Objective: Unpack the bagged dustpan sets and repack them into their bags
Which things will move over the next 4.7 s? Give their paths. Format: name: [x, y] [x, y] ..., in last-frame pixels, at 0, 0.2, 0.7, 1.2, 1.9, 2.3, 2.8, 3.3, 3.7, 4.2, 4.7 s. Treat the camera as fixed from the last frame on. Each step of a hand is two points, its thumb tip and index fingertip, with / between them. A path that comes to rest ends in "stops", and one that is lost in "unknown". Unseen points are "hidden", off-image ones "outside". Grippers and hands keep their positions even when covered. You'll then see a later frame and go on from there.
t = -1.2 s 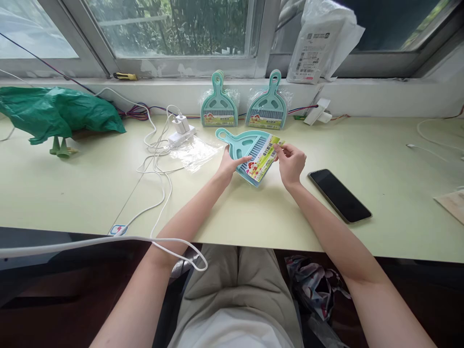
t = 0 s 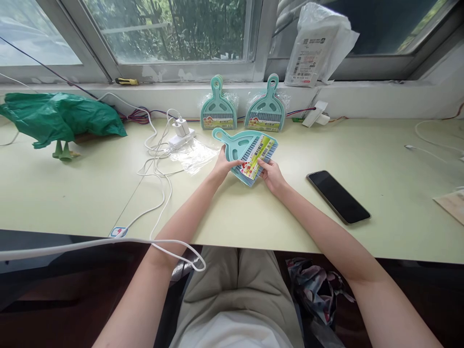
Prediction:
clear plastic bag: [194, 156] [194, 156] [194, 156] [194, 156] [194, 156] [194, 156] [194, 156] [198, 158] [199, 153] [202, 134] [223, 134]
left hand: [246, 161]/[234, 140] [245, 162]/[235, 142] [245, 162]/[235, 142] [244, 162]/[235, 142] [244, 163]/[234, 142] [243, 163]/[235, 142] [212, 145]/[215, 143] [220, 162]/[220, 161] [208, 161]/[216, 159] [212, 155]/[221, 145] [227, 157]/[238, 150]

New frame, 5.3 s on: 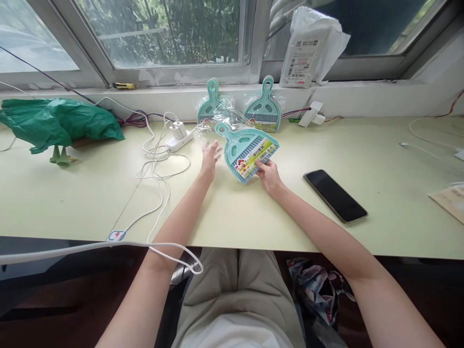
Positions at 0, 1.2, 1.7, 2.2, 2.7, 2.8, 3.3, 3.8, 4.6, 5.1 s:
teal dustpan and brush set with label: [248, 152] [248, 150] [254, 147] [257, 146] [252, 148] [251, 148] [252, 148] stops
clear plastic bag: [221, 124] [223, 132] [221, 123] [215, 124] [216, 134] [214, 135] [219, 136] [219, 127] [222, 127] [232, 132]
left hand: [216, 142]/[214, 139] [235, 155]/[239, 152] [229, 149]/[229, 138] [219, 153]/[217, 134] [228, 158]/[234, 145] [231, 159]/[236, 149] [239, 162]/[244, 155] [235, 152]/[240, 145] [242, 155]/[241, 145] [248, 161]/[250, 155]
right hand: [255, 158]/[255, 158] [256, 157]/[256, 157] [261, 155]/[263, 154] [264, 153]/[265, 152] [259, 154]/[260, 152] [259, 154]/[259, 153] [259, 153]/[260, 152] stops

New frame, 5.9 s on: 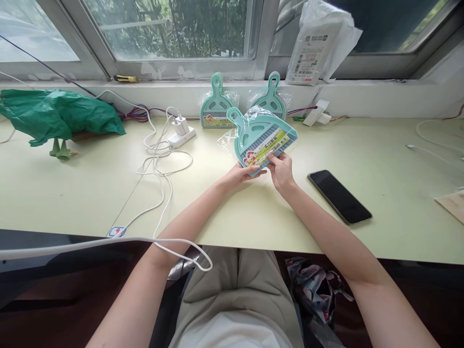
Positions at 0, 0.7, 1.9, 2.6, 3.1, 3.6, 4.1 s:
teal dustpan and brush set with label: [262, 139] [263, 138] [261, 141] [258, 143] [245, 141] [246, 143] [249, 145]
clear plastic bag: [246, 131] [255, 134] [258, 145] [256, 147] [244, 146] [245, 146] [248, 148]
left hand: [260, 166]/[262, 159] [254, 156]/[254, 150] [250, 160]/[247, 147] [249, 161]/[249, 149] [235, 154]/[240, 147] [232, 155]/[238, 149] [236, 162]/[244, 160]
right hand: [266, 151]/[268, 150] [269, 151]/[270, 149] [280, 145]/[277, 146] [276, 147]/[273, 148] [284, 143]/[275, 150] [271, 150]/[271, 137] [272, 149]/[272, 151]

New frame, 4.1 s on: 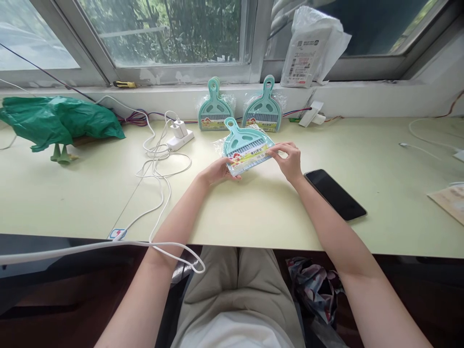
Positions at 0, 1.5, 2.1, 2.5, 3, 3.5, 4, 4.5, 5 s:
clear plastic bag: [245, 150] [255, 151] [250, 148] stops
left hand: [234, 163]/[242, 162] [246, 170]/[242, 154] [238, 156]/[235, 152] [239, 160]/[236, 154] [238, 160]/[234, 151] unknown
right hand: [269, 150]/[269, 152] [269, 155]/[273, 152] [263, 157]/[270, 154] [263, 158]/[267, 153] [257, 164]/[266, 152] [264, 158]/[264, 151] [264, 157]/[262, 154] stops

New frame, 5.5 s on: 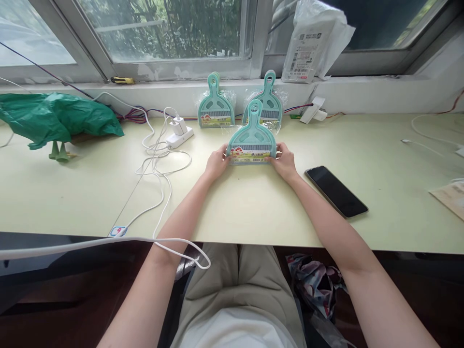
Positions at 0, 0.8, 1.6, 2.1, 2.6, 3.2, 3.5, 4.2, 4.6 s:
teal dustpan and brush set with label: [252, 139] [233, 128] [212, 111] stops
clear plastic bag: [252, 142] [233, 130] [212, 113] stops
bagged teal dustpan set: [268, 102] [268, 102] [268, 102] [268, 102] [260, 107] [262, 111] [261, 111] [259, 129] [241, 149]
left hand: [230, 157]/[232, 147] [208, 151]/[214, 146] [213, 155]/[219, 151] [213, 157]/[220, 151] [214, 155]/[220, 151] [215, 155]/[221, 152] [218, 155]/[221, 151] [218, 156]/[221, 151] [228, 146]/[229, 144]
right hand: [264, 156]/[270, 147] [250, 142]/[251, 136] [228, 125]/[231, 118] [229, 126]/[235, 119] [256, 118]/[265, 115] [271, 128]/[283, 124] [270, 129]/[279, 127] [273, 140]/[275, 140] [259, 154]/[259, 153]

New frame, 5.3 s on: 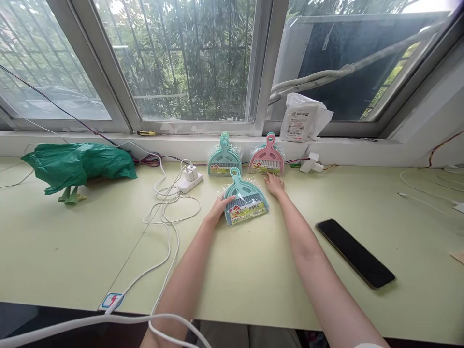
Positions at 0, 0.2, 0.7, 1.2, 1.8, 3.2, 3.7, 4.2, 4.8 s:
right hand: [266, 178]/[266, 173] [267, 177]/[268, 171] [267, 178]/[270, 168] [270, 178]/[270, 169] [271, 181]/[266, 180] outside outside outside outside/[144, 347]

